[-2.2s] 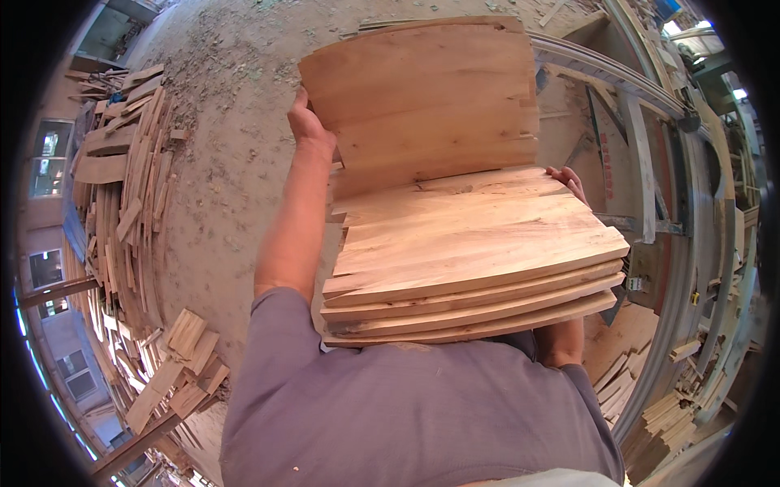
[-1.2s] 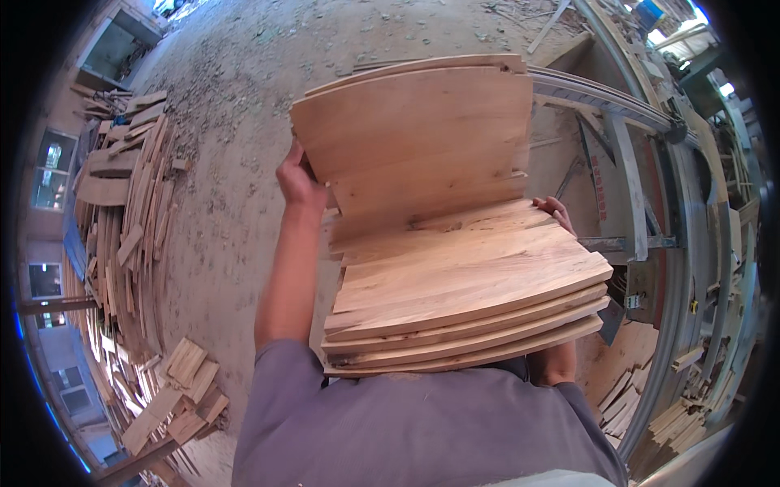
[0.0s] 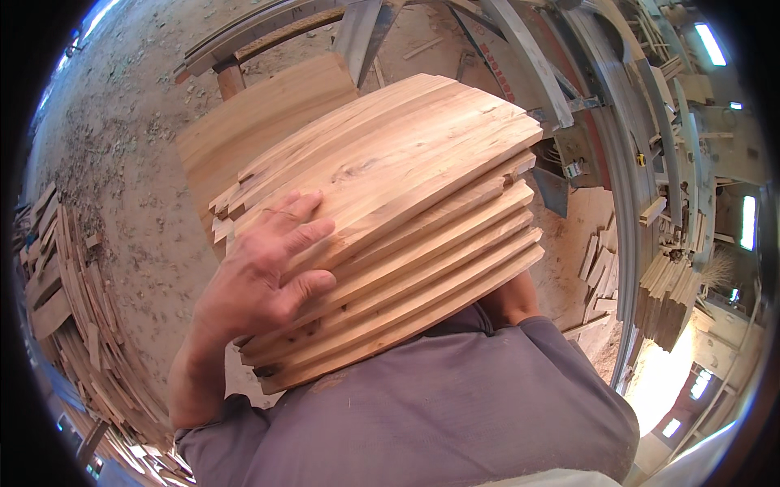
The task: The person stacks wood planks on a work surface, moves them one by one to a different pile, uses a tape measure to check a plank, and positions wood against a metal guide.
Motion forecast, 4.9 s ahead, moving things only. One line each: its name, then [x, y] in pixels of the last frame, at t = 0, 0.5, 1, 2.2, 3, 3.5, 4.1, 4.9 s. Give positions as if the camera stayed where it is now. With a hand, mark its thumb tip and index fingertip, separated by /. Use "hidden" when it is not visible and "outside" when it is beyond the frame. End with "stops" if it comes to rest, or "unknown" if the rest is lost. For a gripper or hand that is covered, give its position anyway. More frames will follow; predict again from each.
wood panel with one long protruding strip: [408, 237] [375, 228] [367, 208] [359, 201] [356, 196] [320, 90] [608, 53] [577, 177]
stack of wood panels: [408, 292] [401, 291] [399, 294] [409, 290] [398, 272] [355, 192] [313, 94] [303, 102]
glued wood panel with knot: [390, 164] [370, 129] [298, 88] [260, 87] [260, 87] [260, 87] [260, 87] hidden
left hand: [326, 278]/[324, 222] [271, 180]/[274, 135] [167, 122]/[195, 59] [315, 375]/[328, 309] [338, 333]/[343, 315] [263, 271]/[290, 223] [199, 128]/[236, 43] [329, 128]/[321, 91]
right hand: [503, 119]/[464, 98] [506, 124]/[464, 108] [497, 120]/[457, 110] [491, 139]/[479, 126] [478, 138]/[471, 112] [503, 32]/[490, 8] [691, 162]/[693, 160] [645, 263]/[642, 260]

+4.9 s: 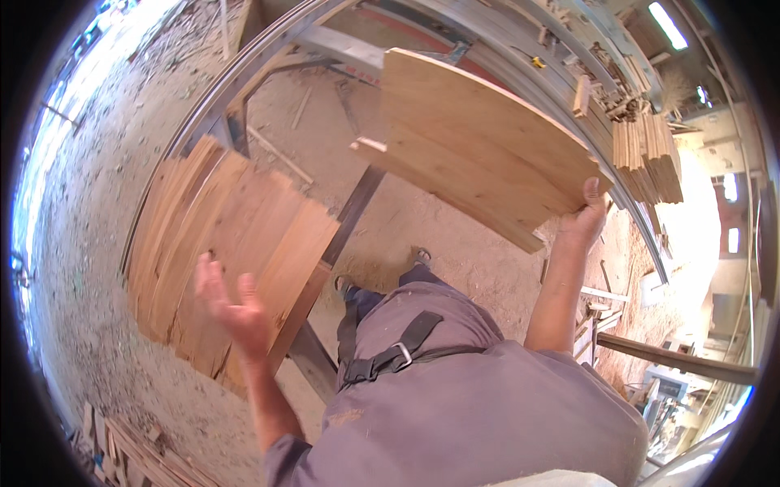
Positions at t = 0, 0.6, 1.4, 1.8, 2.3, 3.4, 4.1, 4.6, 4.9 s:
wood panel with one long protruding strip: [481, 146] [480, 133] [453, 73] [441, 57] [469, 39] outside [424, 1] [425, 1] [411, 25]
metal sliding saw carriage with fence: [335, 49] [335, 49] [335, 49] [335, 49] [335, 49] [359, 82] [358, 82] [374, 48] [374, 48]
left hand: [248, 276]/[222, 253] [451, 158]/[443, 144] [445, 78]/[440, 75] [451, 62]/[442, 59] [498, 47]/[484, 37] [440, 83]/[425, 92] [440, 87]/[426, 93] outside outside
right hand: [595, 178]/[592, 173] [574, 159]/[568, 159] [545, 103]/[542, 103] [550, 89]/[550, 86] [518, 39]/[513, 31] outside outside outside [504, 18]/[500, 9]

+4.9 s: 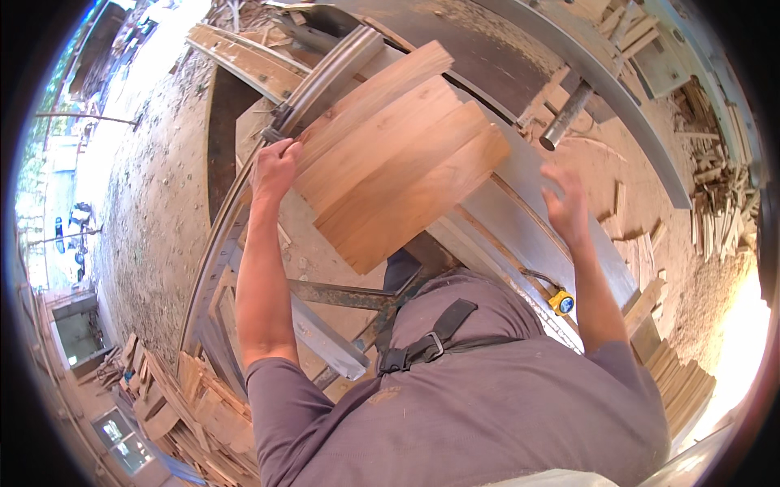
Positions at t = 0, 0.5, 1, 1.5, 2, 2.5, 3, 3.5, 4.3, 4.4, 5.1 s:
wood panel with one long protruding strip: [396, 158] [394, 170] [393, 167] [408, 166] [409, 174] [409, 174] [411, 178] [411, 182] [421, 92] [387, 99] [384, 171]
yellow tape measure: [561, 302] [561, 300] [561, 299] [590, 248] [461, 245] [481, 241] [478, 252] [494, 256] [518, 262] stops
left hand: [299, 147]/[291, 142] [314, 182]/[294, 162] [310, 184]/[277, 156] [398, 258]/[401, 249] [426, 258]/[431, 245] [478, 249]/[482, 239] [359, 232]/[357, 222] [347, 220]/[352, 216] [282, 239]/[269, 231] [237, 248]/[212, 238] [325, 217]/[327, 216]
right hand: [546, 191]/[544, 170] [537, 298]/[546, 266] [554, 305]/[565, 280] [580, 245]/[587, 236] [457, 257]/[459, 232] [474, 246]/[470, 225] [478, 242]/[474, 226] [497, 262]/[495, 250] [516, 93]/[498, 62] [499, 77]/[470, 43] [413, 223]/[391, 210]

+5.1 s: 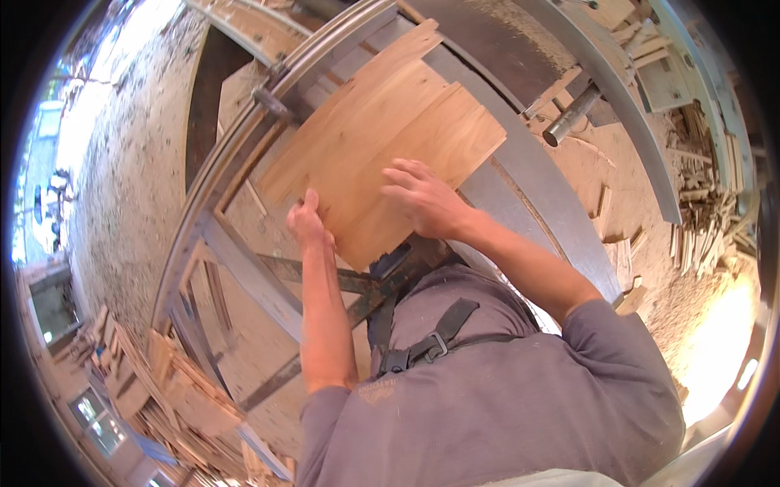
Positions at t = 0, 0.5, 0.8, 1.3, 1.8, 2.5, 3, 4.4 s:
wood panel with one long protruding strip: [384, 146] [394, 158] stops
yellow tape measure: [513, 257] [513, 257] [511, 260] [418, 252] [359, 281] [348, 280] [356, 272] [525, 243]
left hand: [314, 189]/[315, 188] [331, 206]/[333, 193] [367, 243]/[374, 231] [428, 259]/[417, 220] [373, 271]/[358, 271] [356, 272]/[350, 276] [361, 272]/[356, 277] [272, 106]/[269, 119]
right hand: [410, 205]/[389, 188] [500, 256]/[495, 228] [511, 275]/[506, 248] [421, 235]/[419, 232] [502, 161]/[499, 165] [512, 136]/[509, 142] [514, 140]/[509, 147] [448, 111]/[443, 108]

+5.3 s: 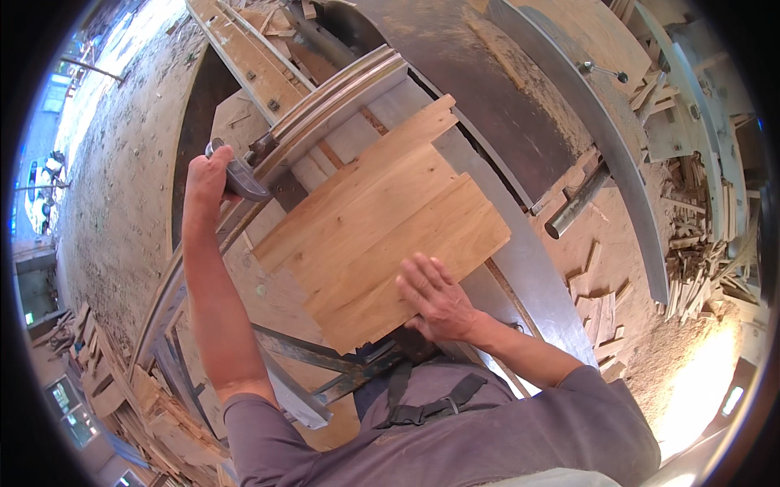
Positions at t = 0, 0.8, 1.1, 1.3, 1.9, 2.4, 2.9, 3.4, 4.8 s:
wood panel with one long protruding strip: [384, 225] [384, 194] [380, 192] [383, 189] [392, 194] [389, 179] [389, 182] [391, 183] [385, 176]
metal sliding saw carriage with fence: [278, 377] [278, 377] [278, 377] [278, 377] [278, 377] [246, 360] [248, 356] [238, 368] [245, 352]
metal flip stop: [239, 173] [249, 186] stops
left hand: [228, 146]/[235, 165] [262, 214]/[259, 215] [318, 255]/[317, 243] [320, 254]/[321, 243] [325, 243]/[326, 234] [319, 247]/[320, 237] [319, 249]/[322, 242] [326, 247]/[329, 241] [317, 246]/[323, 243]
right hand: [414, 325]/[404, 278] [413, 265]/[412, 212] [411, 264]/[414, 210] [411, 263]/[417, 210] [418, 257]/[424, 206] [416, 261]/[422, 212] [417, 262]/[420, 215] [415, 260]/[418, 214] [414, 265]/[411, 212]

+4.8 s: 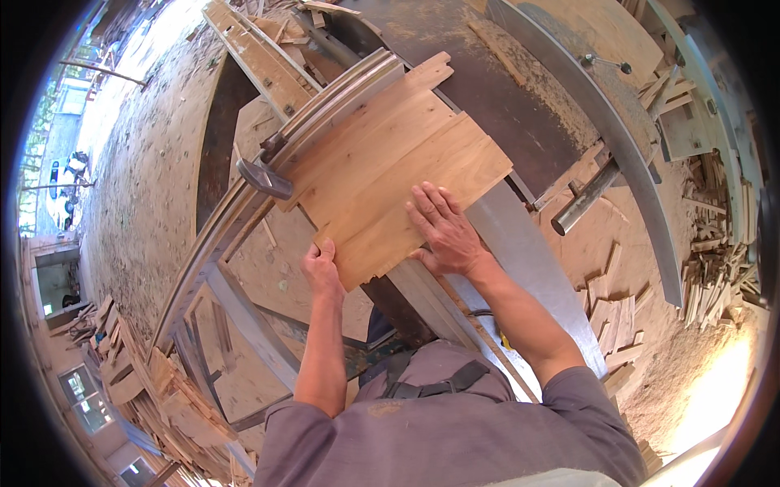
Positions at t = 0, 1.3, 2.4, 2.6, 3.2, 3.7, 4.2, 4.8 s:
wood panel with one long protruding strip: [392, 173] hidden [388, 181] [381, 181] [389, 185] [386, 180] [388, 173] [358, 278]
metal sliding saw carriage with fence: [253, 326] [277, 346] [304, 364] [305, 368] [311, 377] [219, 307] [255, 329] [255, 329]
left hand: [328, 237]/[334, 235] [231, 170]/[232, 177] [224, 170]/[224, 172] [224, 167]/[223, 169] [246, 168]/[226, 160] [245, 168]/[237, 169] [351, 243]/[340, 235] [308, 354]/[301, 328]

